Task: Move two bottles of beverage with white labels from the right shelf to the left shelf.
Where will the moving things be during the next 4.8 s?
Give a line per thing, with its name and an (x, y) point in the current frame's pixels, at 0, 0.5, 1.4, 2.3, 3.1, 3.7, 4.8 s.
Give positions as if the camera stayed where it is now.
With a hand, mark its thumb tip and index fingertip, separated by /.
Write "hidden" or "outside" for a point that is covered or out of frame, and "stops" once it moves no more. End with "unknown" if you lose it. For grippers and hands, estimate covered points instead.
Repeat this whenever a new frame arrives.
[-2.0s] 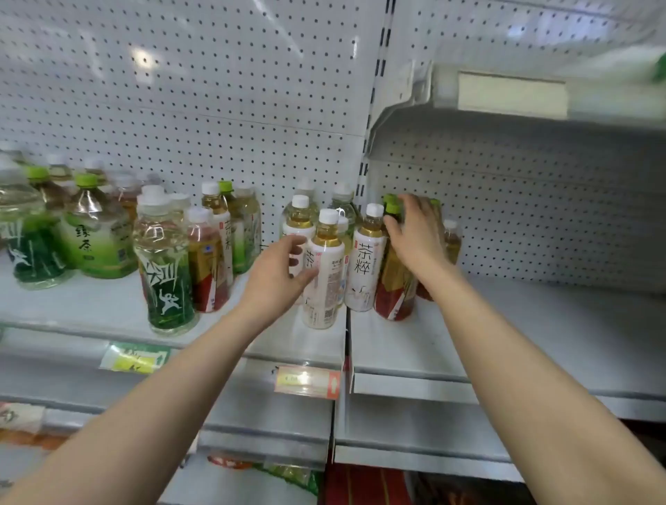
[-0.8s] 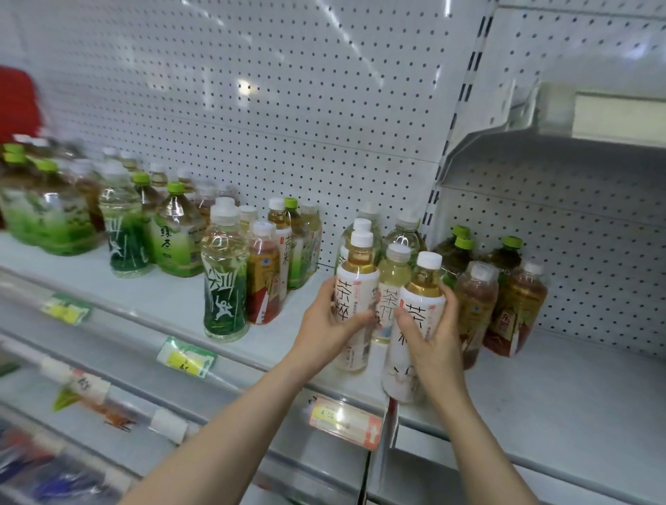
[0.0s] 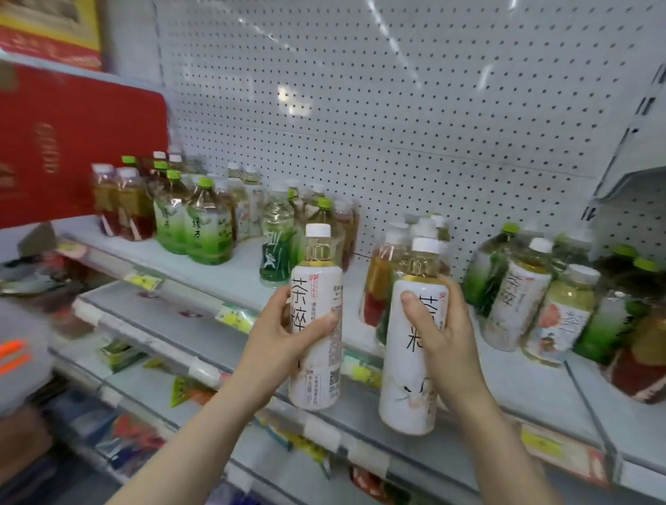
white-label tea bottle: (315, 319) (135, 278) (117, 191) (115, 186) (194, 201) (209, 181) (172, 172)
white-label tea bottle: (415, 336) (263, 291) (263, 210) (239, 190) (253, 184) stops
large green tea bottle: (209, 222) (209, 222) (209, 222) (209, 222) (198, 224) (189, 225) (173, 222)
left hand: (334, 322)/(317, 295) (151, 282)/(162, 266) (134, 198)/(144, 191) (138, 202)/(151, 188) (194, 187)/(202, 173) (190, 188)/(196, 175) (173, 188)/(181, 175)
right hand: (407, 297)/(419, 277) (220, 249)/(247, 231) (222, 177)/(239, 170) (190, 149)/(199, 154) (225, 191)/(235, 197) (229, 174)/(245, 157) (215, 175)/(227, 164)

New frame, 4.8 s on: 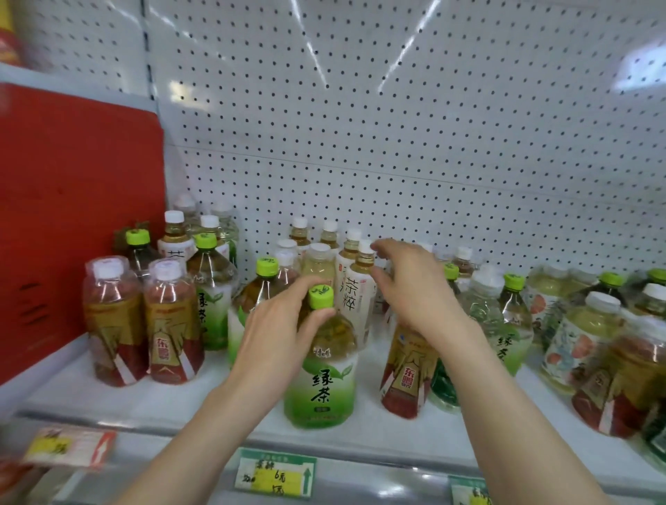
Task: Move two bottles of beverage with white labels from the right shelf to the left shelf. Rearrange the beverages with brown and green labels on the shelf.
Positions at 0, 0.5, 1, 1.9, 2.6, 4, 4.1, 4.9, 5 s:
large green tea bottle: (321, 359) (316, 357) (325, 343) (322, 290) stops
small brown drink bottle: hidden (312, 269) (378, 341) (391, 318) stops
white-label tea bottle: (420, 262) (420, 262) (420, 262) (419, 275) (410, 181) (291, 345) stops
white-label tea bottle: (462, 268) (462, 268) (462, 268) (463, 265) (473, 231) (341, 314) stops
green sports drink bottle: (470, 328) (470, 328) (470, 328) (470, 328) (470, 328) (470, 328) (470, 328) (572, 365) (591, 342)
left hand: (335, 308)/(330, 278) (327, 307)/(320, 278) (338, 292)/(326, 265) (428, 258)/(425, 239) (396, 131)/(397, 132) (304, 293)/(307, 267) (301, 292)/(307, 253) (453, 339)/(433, 286) (450, 344)/(430, 288)
right hand: (372, 267)/(373, 244) (298, 270)/(321, 271) (384, 291)/(398, 282) (453, 266)/(466, 265) (471, 201)/(473, 201) (369, 263)/(379, 247) (444, 253)/(456, 232) (562, 301)/(614, 269) (518, 282)/(559, 243)

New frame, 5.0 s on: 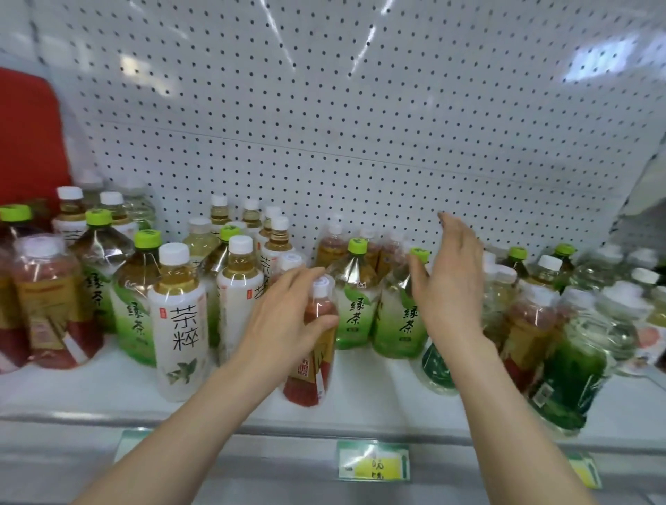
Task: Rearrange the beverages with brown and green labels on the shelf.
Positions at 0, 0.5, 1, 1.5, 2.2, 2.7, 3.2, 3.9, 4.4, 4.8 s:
small brown drink bottle: (312, 344) (302, 339) (307, 346) (286, 316) (288, 325) (359, 299) (361, 296) (367, 277) (380, 269) (380, 269)
small brown drink bottle: (288, 269) (288, 269) (288, 269) (338, 304) (343, 271) stops
green sports drink bottle: (447, 344) (447, 344) (447, 344) (447, 344) (447, 344) (447, 344) (447, 344) (447, 344) (485, 318) (399, 317)
large green tea bottle: (354, 295) (358, 319) (400, 345) (402, 343) (402, 343) (402, 343) (402, 343) (402, 343) (399, 337) (329, 337)
left hand: (338, 315)/(323, 260) (322, 315)/(302, 260) (309, 294)/(317, 259) (271, 291)/(287, 251) (302, 276)/(305, 246) (386, 265)/(371, 240) (370, 282)/(381, 236) (379, 264)/(380, 233) (424, 348)/(409, 286) (363, 350)/(328, 285)
right hand: (410, 253)/(445, 214) (356, 267)/(373, 256) (365, 286)/(377, 244) (328, 275)/(336, 247) (373, 266)/(385, 244) (442, 251)/(447, 238) (405, 239)/(397, 231) (440, 228)/(427, 223) (465, 274)/(464, 264) (380, 264)/(386, 255)

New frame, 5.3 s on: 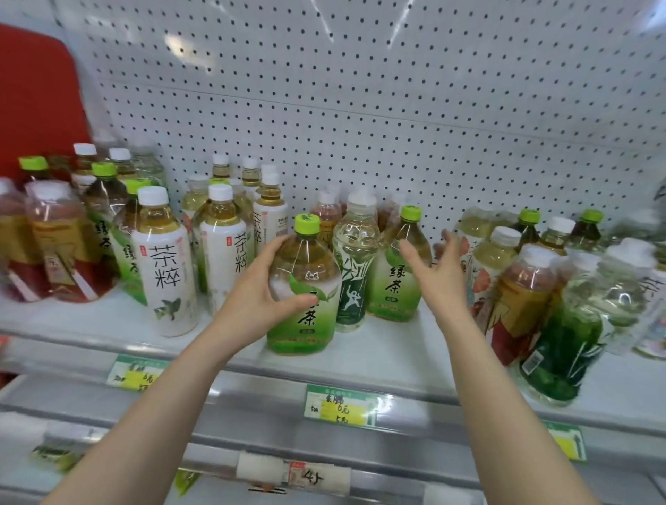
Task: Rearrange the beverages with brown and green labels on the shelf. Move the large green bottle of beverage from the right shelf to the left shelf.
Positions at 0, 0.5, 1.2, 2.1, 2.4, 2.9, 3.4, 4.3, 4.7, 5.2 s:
large green tea bottle: (304, 286) (310, 288) (575, 328) outside outside outside outside outside stops
large green tea bottle: (399, 267) (418, 283) outside outside outside outside outside outside outside outside
left hand: (316, 297)/(294, 234) (321, 301)/(288, 244) outside/(615, 289) outside outside outside outside outside outside outside
right hand: (397, 241)/(440, 228) (397, 271)/(457, 253) outside outside outside outside outside outside outside outside

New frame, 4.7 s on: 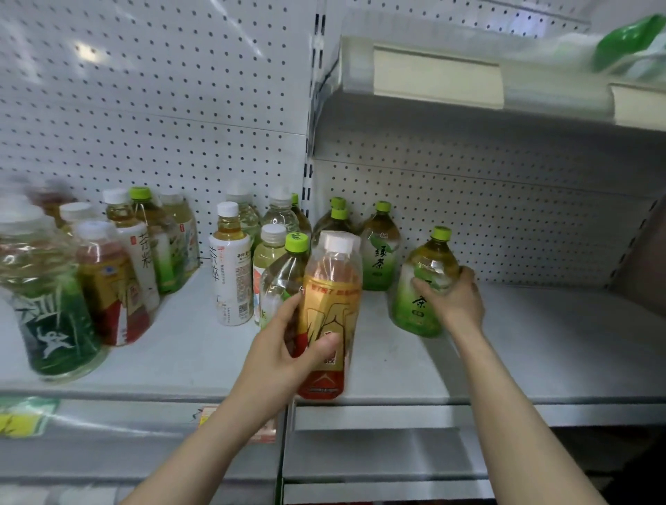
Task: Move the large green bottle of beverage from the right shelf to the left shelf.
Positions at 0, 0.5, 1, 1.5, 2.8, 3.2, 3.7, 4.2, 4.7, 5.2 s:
large green tea bottle: (427, 283) (382, 264) (384, 264) (384, 264) hidden hidden hidden hidden hidden hidden
small brown drink bottle: (328, 315) (248, 295) (246, 314) (183, 354) outside outside outside outside outside outside
small brown drink bottle: (344, 281) (344, 281) (345, 291) (298, 349) outside outside stops
left hand: (337, 340)/(318, 293) (256, 317)/(247, 284) (253, 334)/(244, 305) (175, 377)/(181, 348) outside outside outside outside outside outside
right hand: (411, 281)/(451, 273) (378, 266)/(400, 252) (333, 264)/(354, 246) (295, 291)/(300, 277) outside outside outside outside outside (15, 276)/(61, 239)

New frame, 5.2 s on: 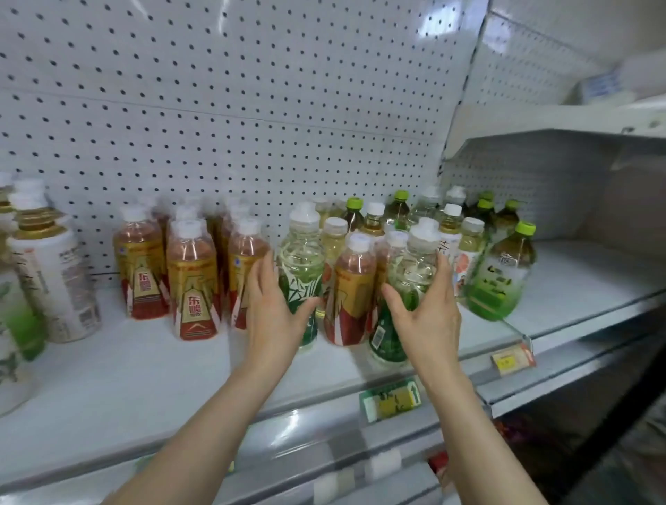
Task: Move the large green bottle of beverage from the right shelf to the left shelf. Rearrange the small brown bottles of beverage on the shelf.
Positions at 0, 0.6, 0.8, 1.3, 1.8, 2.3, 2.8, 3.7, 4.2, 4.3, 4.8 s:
green sports drink bottle: (406, 295) (429, 268) (427, 264) stops
small brown drink bottle: (351, 291) (357, 281) (366, 296) (267, 308) (137, 329) (98, 337) (134, 288) (132, 237) stops
small brown drink bottle: (387, 266) (387, 266) (387, 266) (384, 284) (267, 311) (193, 317) (193, 316) (150, 311) (142, 308) (139, 300) (139, 300)
left hand: (319, 296)/(274, 251) (378, 300)/(330, 251) (386, 313)/(345, 260) (284, 314)/(248, 279) (158, 339)/(114, 291) (134, 325)/(66, 278) (127, 277)/(103, 227) (152, 324)/(121, 273) (152, 324)/(107, 265) (186, 314)/(158, 262) (324, 287)/(291, 254)
right hand: (385, 285)/(440, 247) (413, 260)/(455, 230) (428, 253)/(459, 232) (371, 272)/(412, 244) (252, 299)/(269, 251) (157, 306)/(189, 245) (173, 301)/(197, 234) (178, 245)/(206, 216) (266, 263)/(270, 238) (337, 264)/(354, 244) (403, 256)/(441, 233)

